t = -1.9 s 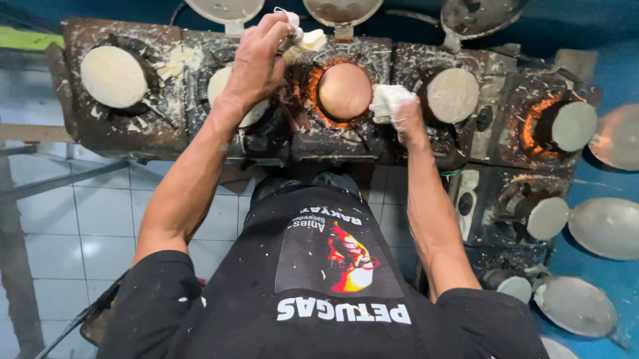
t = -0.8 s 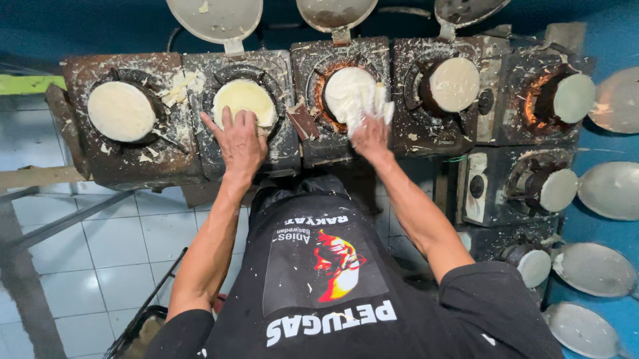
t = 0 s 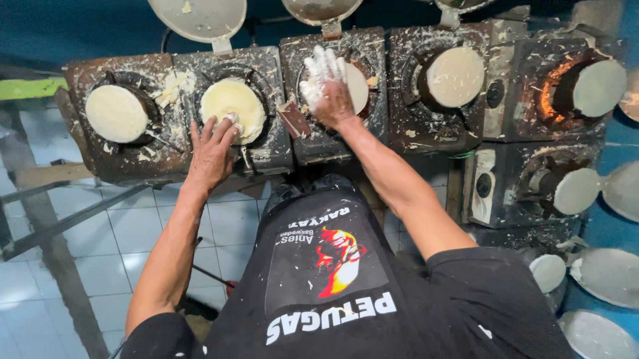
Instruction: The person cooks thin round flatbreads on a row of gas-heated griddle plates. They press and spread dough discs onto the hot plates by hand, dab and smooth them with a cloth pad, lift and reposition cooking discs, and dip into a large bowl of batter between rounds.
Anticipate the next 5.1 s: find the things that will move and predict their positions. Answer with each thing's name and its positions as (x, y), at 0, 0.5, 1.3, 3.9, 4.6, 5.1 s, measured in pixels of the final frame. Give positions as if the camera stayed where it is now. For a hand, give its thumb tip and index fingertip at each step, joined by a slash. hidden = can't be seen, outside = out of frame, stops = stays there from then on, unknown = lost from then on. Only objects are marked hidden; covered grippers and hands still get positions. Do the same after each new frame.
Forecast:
white dough lump: (323, 76) (391, 85) (299, 158) (233, 152) (254, 110) (248, 112)
stack of thin flatbreads: (233, 110) (233, 104) (115, 109) outside stops
left hand: (228, 157)/(237, 128) (223, 117)/(219, 102) (131, 138)/(124, 122) outside (152, 189)/(157, 179) (234, 173)/(242, 171)
right hand: (302, 80)/(306, 52) (413, 55)/(385, 65) (329, 142)/(302, 129) (230, 135)/(225, 130) (243, 130)/(249, 129) (235, 112)/(246, 108)

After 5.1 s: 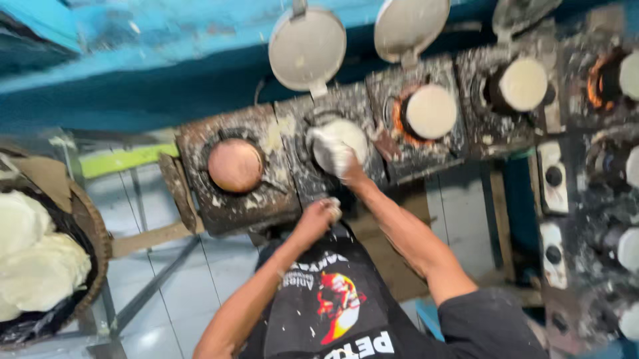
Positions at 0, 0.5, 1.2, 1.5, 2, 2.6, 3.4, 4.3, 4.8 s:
white dough lump: (337, 146) (350, 131) (404, 146) (397, 163) (227, 151) (231, 168) (298, 114) (291, 166) (429, 283)
left hand: (338, 204)/(343, 201) (352, 200)/(355, 195) (335, 214)/(339, 208) (297, 236)/(302, 228) (193, 206)/(215, 195) (185, 185)/(216, 178) (185, 186)/(216, 178) (189, 222)/(214, 213) (314, 240)/(323, 229)
right hand: (328, 148)/(332, 143) (327, 142)/(335, 135) (429, 134)/(403, 128) (422, 150)/(393, 142) (222, 180)/(216, 167) (213, 178)/(218, 154) (280, 113)/(259, 123) (290, 155)/(279, 145) (444, 273)/(415, 261)

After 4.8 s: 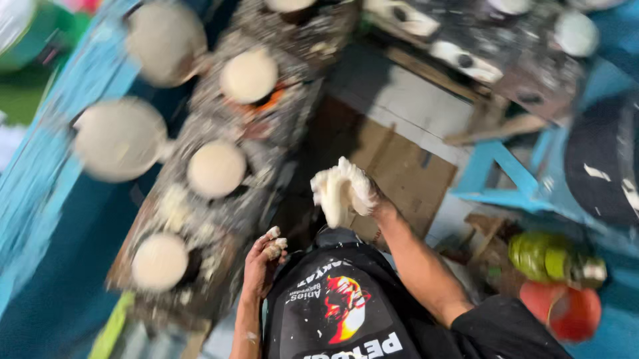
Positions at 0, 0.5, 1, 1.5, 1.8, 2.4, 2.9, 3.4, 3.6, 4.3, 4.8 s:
white dough lump: (341, 189) (525, 198) outside outside (611, 174) (580, 173) (573, 176) (590, 175) (621, 165) outside outside
stack of thin flatbreads: (576, 33) (576, 33) (576, 33) (576, 33) (576, 33) (576, 33) (576, 33) (576, 33) (576, 33) (576, 33) (565, 45)
left hand: (273, 246)/(274, 231) (357, 153)/(362, 151) (464, 113)/(467, 115) outside outside outside (638, 157)/outside (638, 157)/outside (636, 158)/outside (555, 131)/(578, 105) (540, 75)/(565, 53)
right hand: (339, 172)/(318, 186) (545, 182)/(515, 168) outside outside (607, 164)/(604, 171) (578, 169)/(575, 172) (576, 180)/(575, 181) (590, 174)/(588, 176) (613, 166)/(615, 167) outside outside

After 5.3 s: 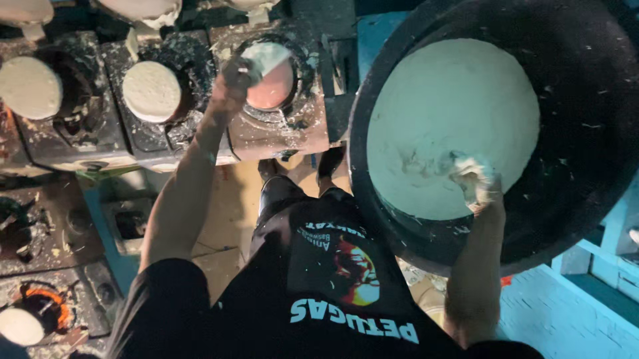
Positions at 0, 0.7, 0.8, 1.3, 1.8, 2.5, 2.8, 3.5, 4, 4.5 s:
white dough lump: (472, 179) (345, 91) (292, 81) (267, 75) (246, 86) (265, 71) (331, 46) (223, 92) (149, 95) (144, 103)
stack of thin flatbreads: (264, 58) (153, 86) (152, 87) (157, 88) (155, 88) (151, 88) (153, 89) outside (17, 83) (41, 82)
left hand: (253, 71)/(254, 59) (165, 106)/(163, 93) (166, 111)/(166, 96) (163, 119)/(167, 94) (162, 121)/(162, 95) (153, 120)/(156, 96) (153, 127)/(156, 97) outside (41, 113)/(36, 93) (85, 116)/(60, 84)
right hand: (465, 173)/(462, 162) (339, 86)/(339, 66) (292, 83)/(292, 61) (257, 92)/(261, 70) (244, 80)/(245, 54) (264, 66)/(271, 45) (317, 27)/(329, 20) (201, 82)/(207, 80) (137, 123)/(137, 101) (129, 120)/(132, 98)

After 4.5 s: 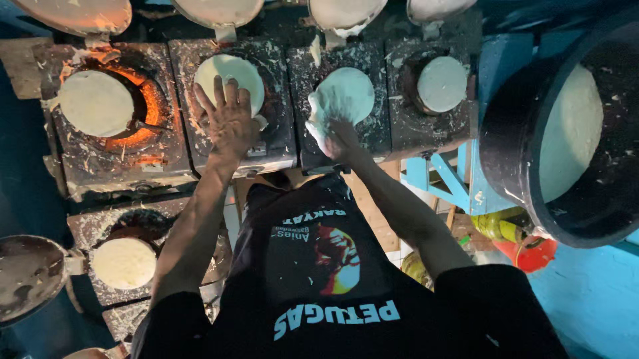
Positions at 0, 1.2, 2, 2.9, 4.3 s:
white dough lump: (333, 108) (380, 64) (420, 111) (384, 79) (236, 80)
stack of thin flatbreads: (229, 86) (226, 84) (218, 84) (153, 115) (124, 255)
left hand: (262, 120)/(242, 88) (259, 82)/(232, 76) (241, 93)/(225, 77) (128, 120)/(111, 110) (163, 270)/(139, 263)
right hand: (313, 124)/(320, 103) (373, 50)/(374, 49) (434, 86)/(402, 93) (389, 59)/(372, 59) (221, 93)/(226, 85)

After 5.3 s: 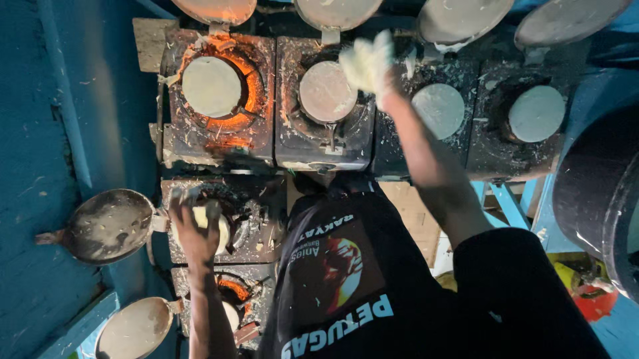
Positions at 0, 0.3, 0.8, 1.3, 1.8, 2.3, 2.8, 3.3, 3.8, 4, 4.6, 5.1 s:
white dough lump: (368, 66) (379, 95) (403, 107) (308, 110) (267, 67) (208, 92) (198, 92) (191, 91) (173, 59) (175, 41) (190, 109) (176, 225)
stack of thin flatbreads: (208, 228) (208, 228) (208, 228) (208, 228) (208, 228) (198, 226) (202, 223) (200, 225) (200, 226) (200, 227) (195, 225) (185, 324)
thin round flatbread: (212, 87) (212, 87) (209, 81) (205, 84) (119, 128) (194, 227) (199, 224) (197, 226) (197, 227) (197, 228) (191, 228) (181, 329)
left hand: (214, 213)/(192, 196) (226, 144)/(210, 122) (211, 90)/(207, 82) (246, 96)/(208, 74) (119, 132)/(110, 130) (224, 237)/(200, 228) (232, 230)/(213, 226) (223, 227)/(205, 226) (235, 232)/(207, 228) (241, 233)/(210, 230) (212, 230)/(191, 228) (204, 329)/(187, 326)
right hand: (374, 47)/(359, 54) (381, 82)/(359, 84) (423, 73)/(388, 78) (304, 86)/(296, 77) (249, 44)/(235, 50) (215, 128)/(199, 110) (205, 120)/(173, 106) (174, 112)/(162, 104) (148, 43)/(145, 36) (150, 45)/(149, 43) (162, 105)/(165, 116) (186, 246)/(171, 240)

